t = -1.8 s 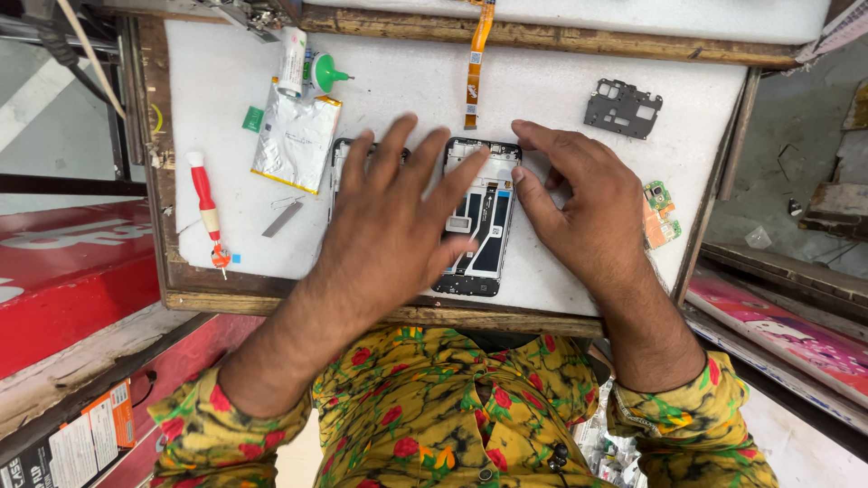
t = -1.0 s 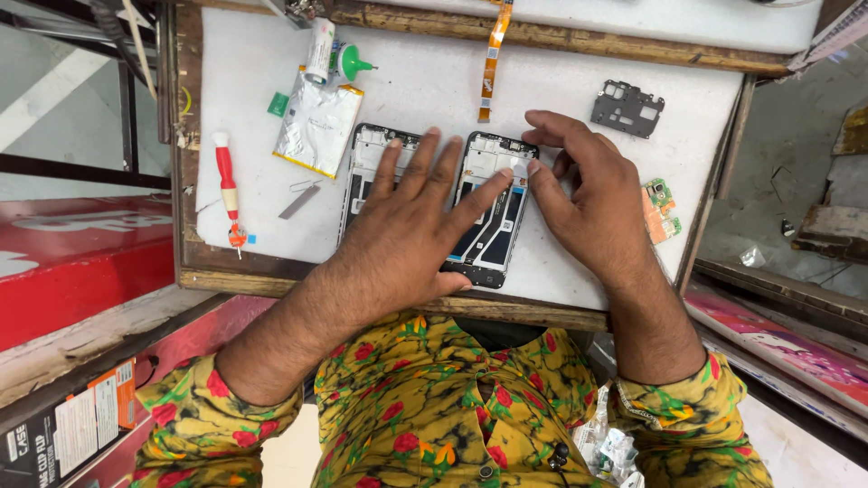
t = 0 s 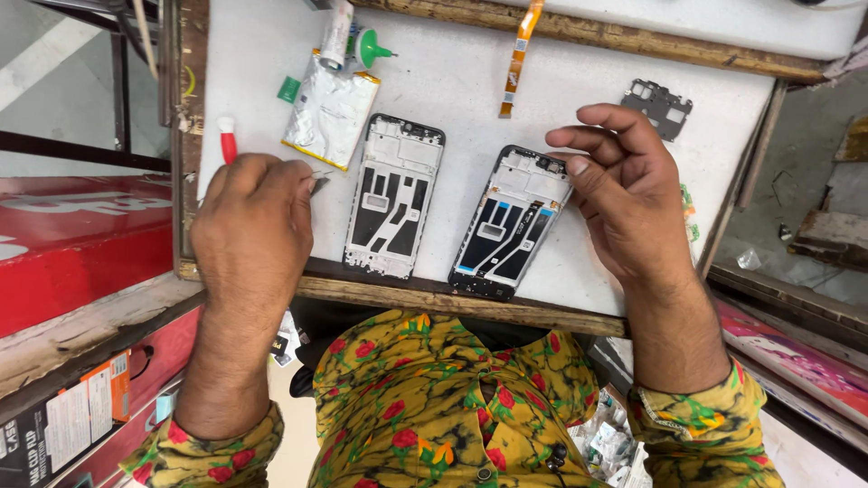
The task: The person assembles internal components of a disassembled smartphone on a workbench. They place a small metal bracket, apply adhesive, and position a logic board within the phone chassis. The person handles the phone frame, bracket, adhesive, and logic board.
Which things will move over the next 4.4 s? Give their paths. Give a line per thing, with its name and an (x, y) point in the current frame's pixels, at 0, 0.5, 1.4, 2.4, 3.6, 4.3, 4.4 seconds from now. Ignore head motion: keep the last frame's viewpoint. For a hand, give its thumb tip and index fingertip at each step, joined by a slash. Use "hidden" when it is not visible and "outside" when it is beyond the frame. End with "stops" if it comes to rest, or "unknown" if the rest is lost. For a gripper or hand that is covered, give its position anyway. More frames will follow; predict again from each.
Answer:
phone chassis with blue tabs and black flex cable: (510, 224) (511, 222) (508, 222) (529, 203) stops
left hand: (309, 187)/(301, 174) (313, 188)/(300, 176) (420, 184)/(422, 167) (537, 141)/(543, 121) (532, 155)/(543, 133) stops
right hand: (577, 163)/(584, 116) (574, 163)/(580, 114) (562, 164)/(553, 124) (590, 154)/(591, 109) stops

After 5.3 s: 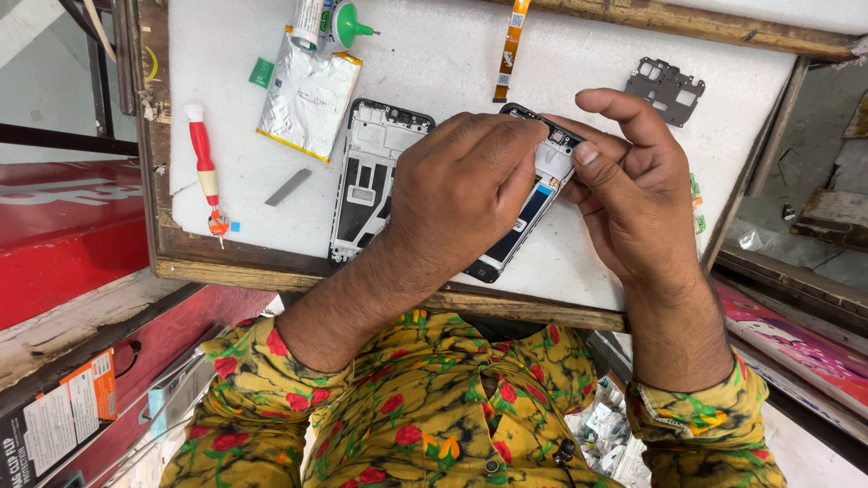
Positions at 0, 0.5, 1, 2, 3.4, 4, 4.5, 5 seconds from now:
phone chassis with blue tabs and black flex cable: (519, 198) (521, 199) (519, 198) (517, 198) (517, 200) (518, 200) (518, 200) (498, 198)
left hand: (526, 148)/(535, 122) (525, 150)/(535, 124) (518, 151)/(530, 125) (519, 154)/(529, 129) (522, 156)/(531, 128) (526, 155)/(533, 131) (525, 151)/(534, 126) (284, 150)/(275, 136)
right hand: (585, 150)/(586, 99) (587, 151)/(587, 100) (585, 153)/(583, 103) (588, 150)/(586, 99) (587, 154)/(587, 98) (585, 152)/(583, 99) (584, 151)/(583, 97) (564, 150)/(566, 109)

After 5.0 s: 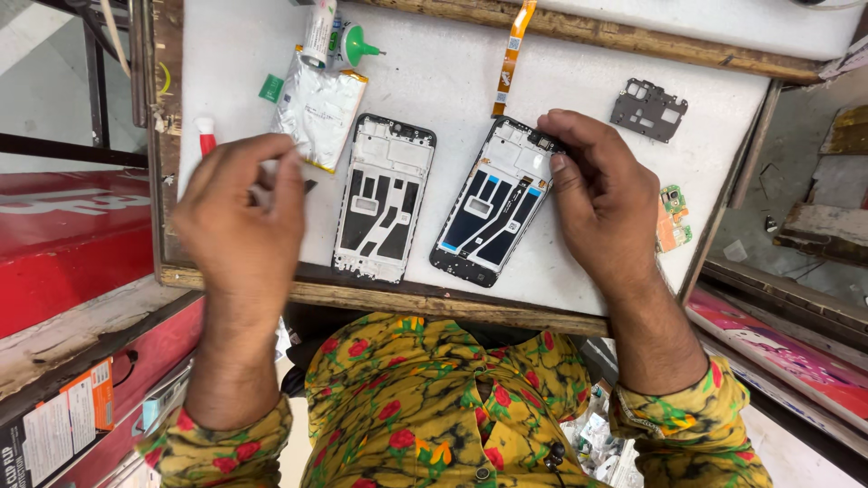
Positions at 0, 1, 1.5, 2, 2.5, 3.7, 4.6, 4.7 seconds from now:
phone chassis with blue tabs and black flex cable: (494, 202) (481, 183) (481, 183) (481, 183) (481, 183) (481, 183) (492, 184) (493, 178)
left hand: (289, 154)/(281, 141) (239, 179)/(206, 140) (230, 163)/(204, 132) (219, 164)/(198, 140) (221, 163)/(204, 143) (212, 166)/(200, 147) (472, 279)/(478, 218) (473, 273)/(478, 212)
right hand: (556, 157)/(558, 119) (621, 124)/(642, 104) outside outside outside outside (655, 232)/(713, 185) (635, 240)/(709, 183)

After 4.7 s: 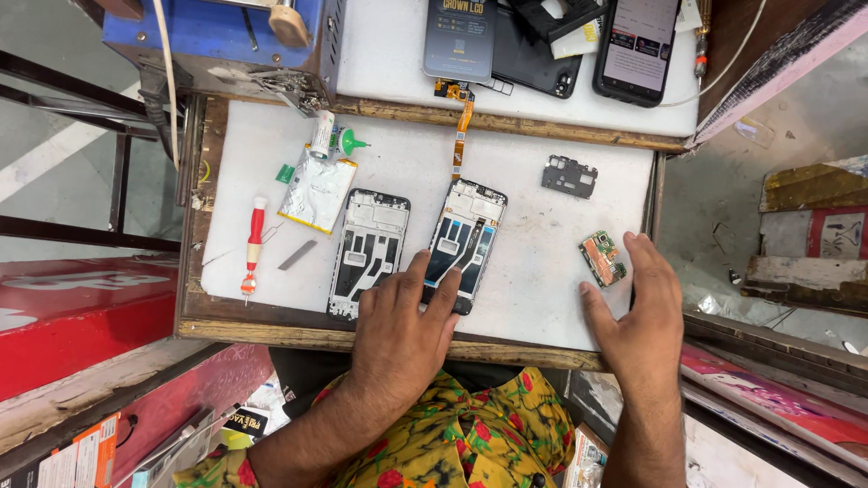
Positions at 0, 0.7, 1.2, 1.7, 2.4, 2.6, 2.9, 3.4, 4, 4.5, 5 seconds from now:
phone chassis with blue tabs and black flex cable: (464, 244) (463, 246) (463, 249) (479, 244) (482, 230) stops
green and copper logic board: (602, 259) (596, 259) (579, 262) (526, 269) (510, 283) stops
left hand: (455, 324)/(454, 271) (437, 314)/(434, 283) (448, 317)/(446, 291) (475, 310)/(478, 272) (485, 306)/(498, 252) (494, 308)/(501, 254) (494, 311)/(497, 256) (490, 310)/(490, 253) (479, 297)/(481, 251) (464, 292)/(465, 257) (461, 289)/(462, 259)
right hand: (588, 289)/(632, 238) (597, 286)/(629, 239) (588, 276)/(628, 226) (545, 281)/(576, 230) (525, 293)/(539, 246) (521, 295)/(537, 246) (527, 287)/(528, 244) (519, 286)/(505, 272) (527, 281)/(511, 265) (525, 273)/(515, 246) (525, 281)/(517, 254)

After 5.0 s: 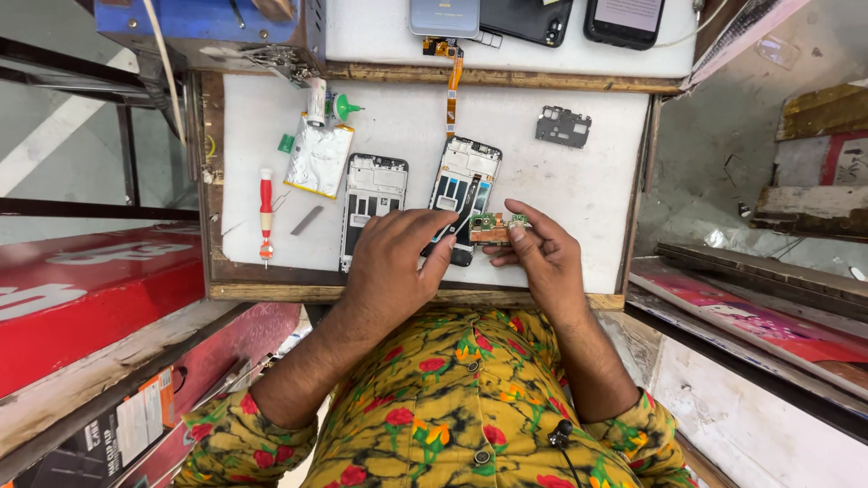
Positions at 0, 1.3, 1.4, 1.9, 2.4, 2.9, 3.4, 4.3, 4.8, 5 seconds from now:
green and copper logic board: (498, 228) (507, 229) (507, 231) (508, 233) (507, 228) (505, 234) (502, 246) (501, 252) (501, 262) (503, 262)
left hand: (451, 242)/(450, 213) (489, 236)/(490, 218) (490, 236)/(490, 221) (492, 236)/(491, 228) (493, 236)/(492, 206) (497, 252)/(498, 208) (492, 269)/(498, 219) (491, 276)/(498, 221) (495, 287)/(503, 235) (497, 284)/(505, 231)
right hand: (514, 229)/(507, 203) (503, 232)/(498, 208) (502, 232)/(496, 208) (502, 242)/(502, 222) (505, 240)/(508, 213) (516, 238)/(516, 215) (522, 247)/(517, 228) (519, 253)/(508, 234) (520, 259)/(517, 248) (523, 258)/(520, 248)

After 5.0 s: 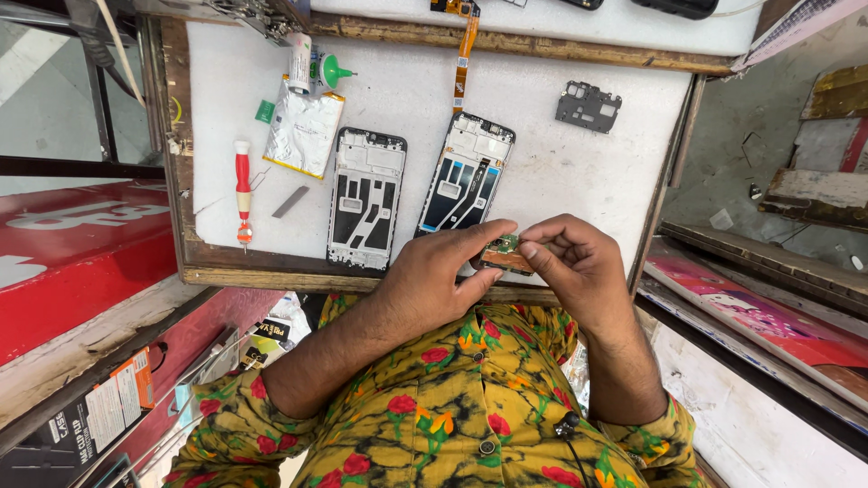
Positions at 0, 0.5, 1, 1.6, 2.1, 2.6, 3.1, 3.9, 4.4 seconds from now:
green and copper logic board: (507, 253) (512, 248) (404, 172) (481, 253) (463, 236) (478, 129) (496, 125) (502, 133) (495, 130)
left hand: (499, 279)/(512, 221) (497, 276)/(503, 214) (409, 202)/(376, 142) (473, 280)/(470, 221) (451, 261)/(453, 210) (465, 124)/(469, 98) (482, 113)/(486, 99) (488, 120)/(494, 104) (481, 117)/(487, 103)
right hand: (529, 249)/(526, 237) (538, 241)/(533, 222) (530, 229)/(527, 209) (504, 207)/(505, 180) (496, 242)/(490, 225) (507, 210)/(529, 166) (481, 224)/(497, 192) (480, 225)/(495, 173) (481, 223)/(496, 178)

